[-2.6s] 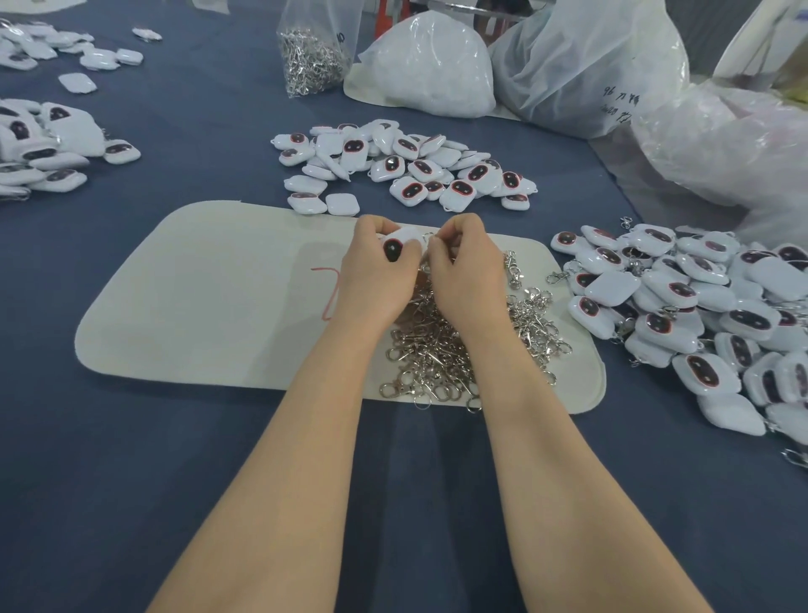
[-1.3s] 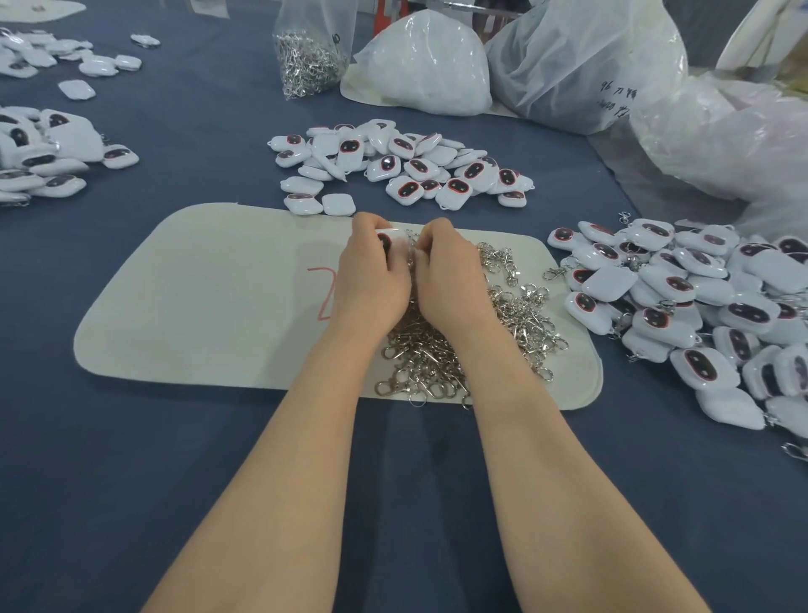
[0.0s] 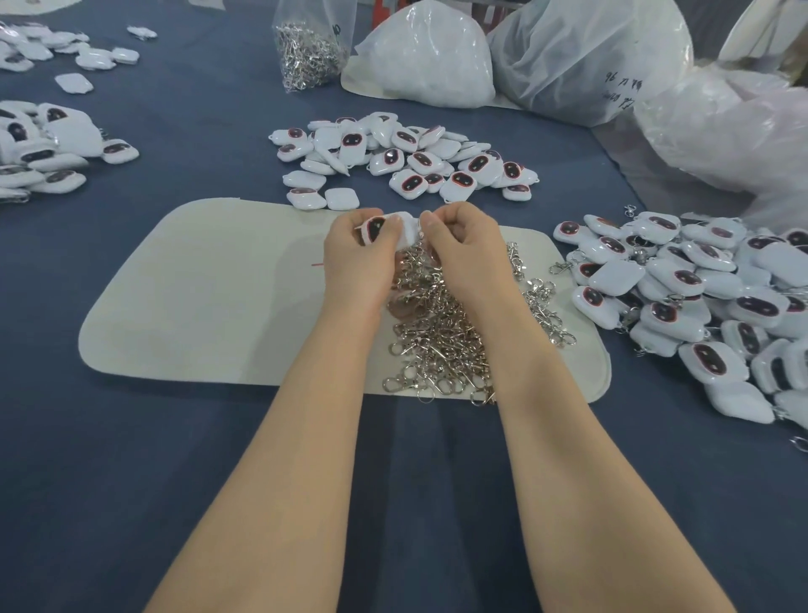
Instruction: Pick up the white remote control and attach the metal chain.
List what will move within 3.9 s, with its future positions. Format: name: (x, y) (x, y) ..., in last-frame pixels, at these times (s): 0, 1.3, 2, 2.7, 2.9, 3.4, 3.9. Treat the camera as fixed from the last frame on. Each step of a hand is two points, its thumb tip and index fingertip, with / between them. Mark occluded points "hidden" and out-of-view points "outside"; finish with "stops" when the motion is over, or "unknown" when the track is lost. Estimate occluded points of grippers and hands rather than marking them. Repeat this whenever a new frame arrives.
white remote control: (389, 230) (404, 212) (391, 229) (417, 212) (381, 220) (383, 229) (382, 235)
metal chain with clasp: (422, 239) (432, 245) (411, 236) (446, 243) (413, 226) (401, 224) (396, 220)
left hand: (391, 216)/(383, 211) (412, 200)/(414, 182) (383, 214)/(388, 212) (427, 201)/(425, 184) (379, 203)/(377, 199) (383, 213)/(395, 216) (393, 221)/(404, 223)
right hand: (422, 213)/(423, 230) (422, 222)/(419, 240) (413, 223)/(407, 227) (427, 226)/(422, 229) (411, 226)/(409, 223) (403, 224)/(405, 217) (397, 217)/(396, 213)

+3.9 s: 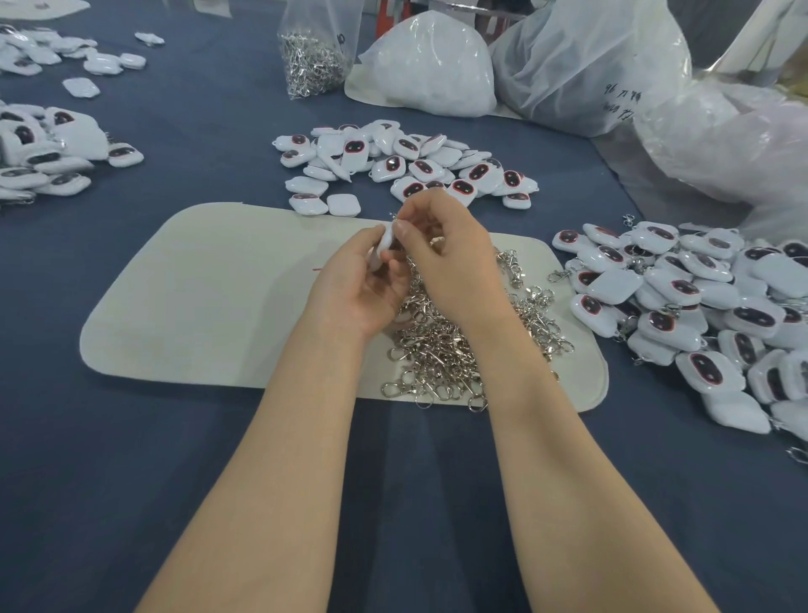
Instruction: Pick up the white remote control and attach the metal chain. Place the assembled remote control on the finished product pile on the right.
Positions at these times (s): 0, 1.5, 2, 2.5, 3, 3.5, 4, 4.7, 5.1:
white remote control: (383, 241) (592, 209) (629, 253) stops
white remote control: (343, 204) (343, 204) (343, 204) (338, 199) (348, 185) (413, 223) (376, 231) (402, 249) (402, 247)
metal chain with clasp: hidden hidden hidden hidden hidden hidden (431, 258) (440, 236) (445, 233)
left hand: (394, 228)/(404, 230) (381, 218)/(386, 209) (351, 229)/(350, 218) (292, 238)/(295, 226) (335, 212)/(329, 200) (413, 223)/(412, 218) (372, 203)/(379, 225) (408, 215)/(405, 225) (416, 227)/(407, 225)
right hand: (398, 224)/(397, 220) (552, 196)/(551, 198) (446, 216)/(438, 201) (331, 220)/(321, 204) (354, 186)/(359, 151) (439, 230)/(432, 231) (434, 248)/(430, 248) (451, 227)/(434, 223) (455, 222)/(441, 205)

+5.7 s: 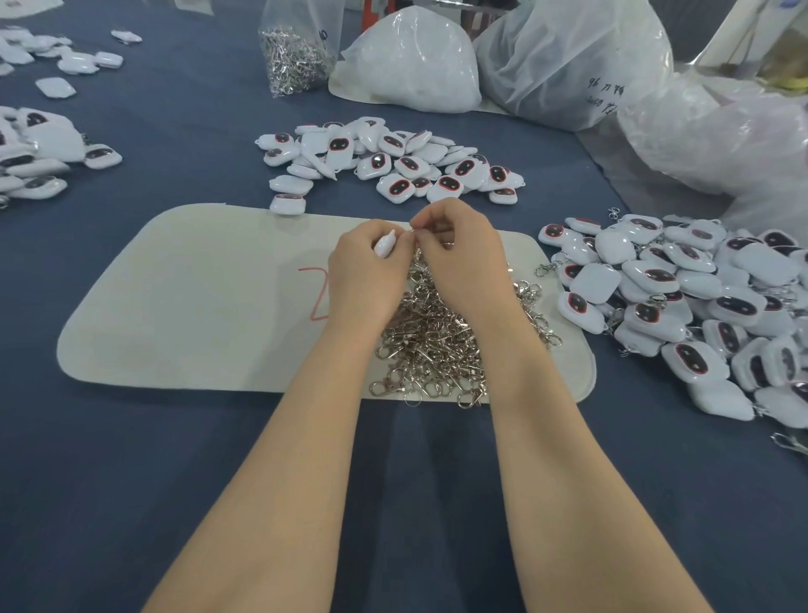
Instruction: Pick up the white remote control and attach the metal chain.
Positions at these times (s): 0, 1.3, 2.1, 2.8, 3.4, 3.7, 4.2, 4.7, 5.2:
white remote control: (385, 244) (378, 240) (377, 242) (381, 247) (382, 242) (382, 240) (404, 251) (397, 247) (392, 245)
metal chain with clasp: (415, 235) (407, 228) (405, 231) (407, 236) (434, 236) (433, 236) (432, 236) (425, 238) (414, 240)
left hand: (409, 230)/(413, 238) (394, 231)/(404, 231) (390, 231)/(397, 237) (403, 237)/(402, 240) (403, 243)/(382, 225) (408, 208)/(393, 233) (418, 249)/(407, 238) (407, 240)/(405, 229) (401, 236)/(395, 229)
right hand: (423, 230)/(413, 223) (413, 232)/(413, 225) (409, 234)/(411, 225) (417, 242)/(417, 237) (440, 238)/(440, 234) (440, 235)/(440, 232) (441, 236)/(440, 232) (433, 239)/(429, 234) (421, 243)/(415, 240)

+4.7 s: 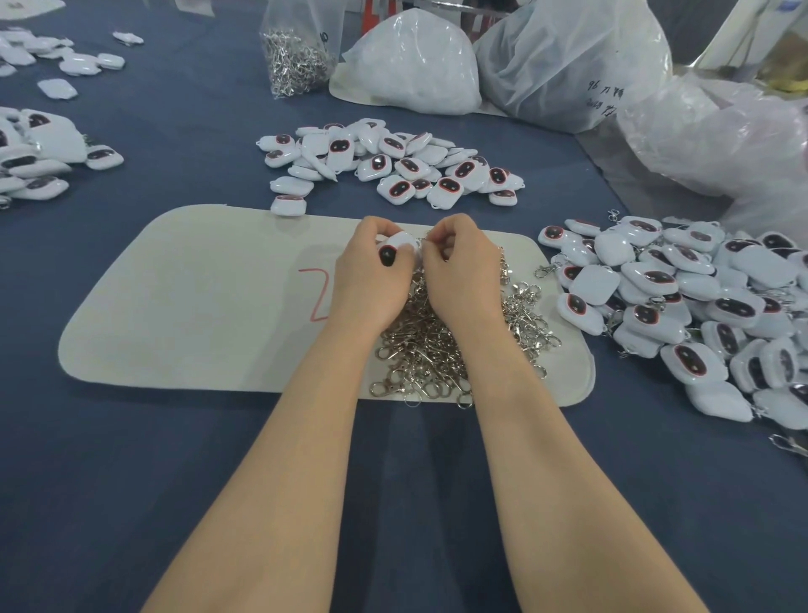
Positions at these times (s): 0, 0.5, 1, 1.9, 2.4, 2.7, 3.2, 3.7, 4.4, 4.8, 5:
white remote control: (396, 248) (392, 246) (388, 239) (383, 235) (376, 236) (395, 225) (385, 233) (385, 219) (374, 232) stops
metal chain with clasp: (424, 239) (413, 241) (407, 220) (417, 241) (410, 242) (423, 252) (405, 237) (412, 236) (394, 227) stops
left hand: (406, 241)/(405, 230) (401, 237)/(395, 230) (394, 231)/(402, 235) (389, 225)/(385, 219) (382, 221)/(382, 216) (400, 217)/(401, 201) (382, 223)/(393, 225) (391, 214)/(385, 204) (379, 221)/(388, 226) (383, 226)/(389, 229) (386, 227)/(390, 230)
right hand: (433, 240)/(429, 235) (420, 244)/(414, 241) (410, 218)/(406, 212) (416, 220)/(416, 230) (406, 238)/(413, 243) (416, 231)/(417, 246) (405, 227)/(404, 225) (417, 234)/(415, 238) (394, 230)/(397, 221) (390, 228)/(390, 210) (390, 228)/(389, 211)

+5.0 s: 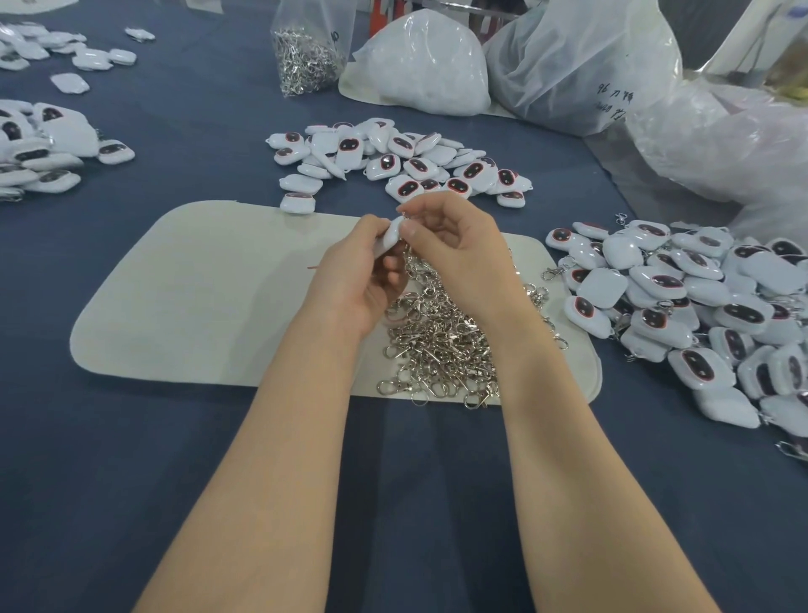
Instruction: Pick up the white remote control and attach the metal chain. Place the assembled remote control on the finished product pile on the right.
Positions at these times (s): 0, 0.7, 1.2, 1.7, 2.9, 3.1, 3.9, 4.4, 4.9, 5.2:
white remote control: (389, 235) (379, 213) (376, 216) (390, 229) (719, 287) (738, 286) stops
white remote control: (297, 204) (297, 204) (297, 204) (297, 204) (297, 204) (297, 204) (295, 192) (382, 209) (385, 230) (388, 233)
metal chain with clasp: hidden hidden hidden hidden hidden hidden hidden hidden (418, 265) (439, 230)
left hand: (395, 227)/(399, 230) (382, 202)/(378, 194) (376, 208)/(374, 202) (384, 215)/(386, 214) (376, 224)/(376, 214) (343, 225)/(343, 213) (266, 238)/(261, 224) (373, 211)/(383, 222) (375, 225)/(379, 226) (393, 218)/(378, 220)
right hand: (399, 228)/(399, 211) (401, 219)/(407, 222) (415, 223)/(409, 211) (424, 214)/(416, 223) (561, 210)/(570, 214) (472, 213)/(468, 194) (311, 216)/(289, 210) (405, 238)/(384, 244) (422, 257)/(426, 264) (445, 221)/(436, 230)

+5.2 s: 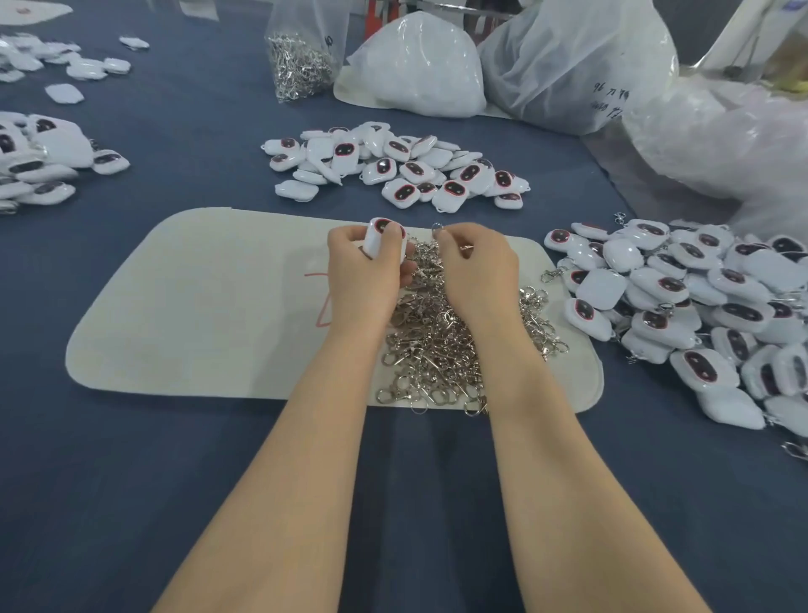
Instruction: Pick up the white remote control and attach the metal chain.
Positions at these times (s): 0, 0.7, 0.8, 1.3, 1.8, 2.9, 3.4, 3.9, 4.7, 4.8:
white remote control: (385, 239) (384, 221) (389, 223) (382, 223) (370, 220) stops
metal chain with clasp: (437, 234) (440, 217) (441, 217) (412, 225) (431, 234) (416, 233) (420, 234) (417, 236) stops
left hand: (390, 223)/(375, 226) (428, 237)/(422, 239) (437, 236)/(425, 242) (412, 236)/(406, 237) (405, 224)/(405, 232) (405, 232)/(409, 234) (404, 227)/(405, 230) (404, 226)/(408, 229) (400, 236)/(406, 240) (399, 235)/(404, 237)
right hand: (442, 225)/(433, 233) (446, 224)/(448, 212) (446, 222)/(446, 193) (414, 219)/(422, 218) (438, 226)/(430, 207) (420, 237)/(417, 236) stops

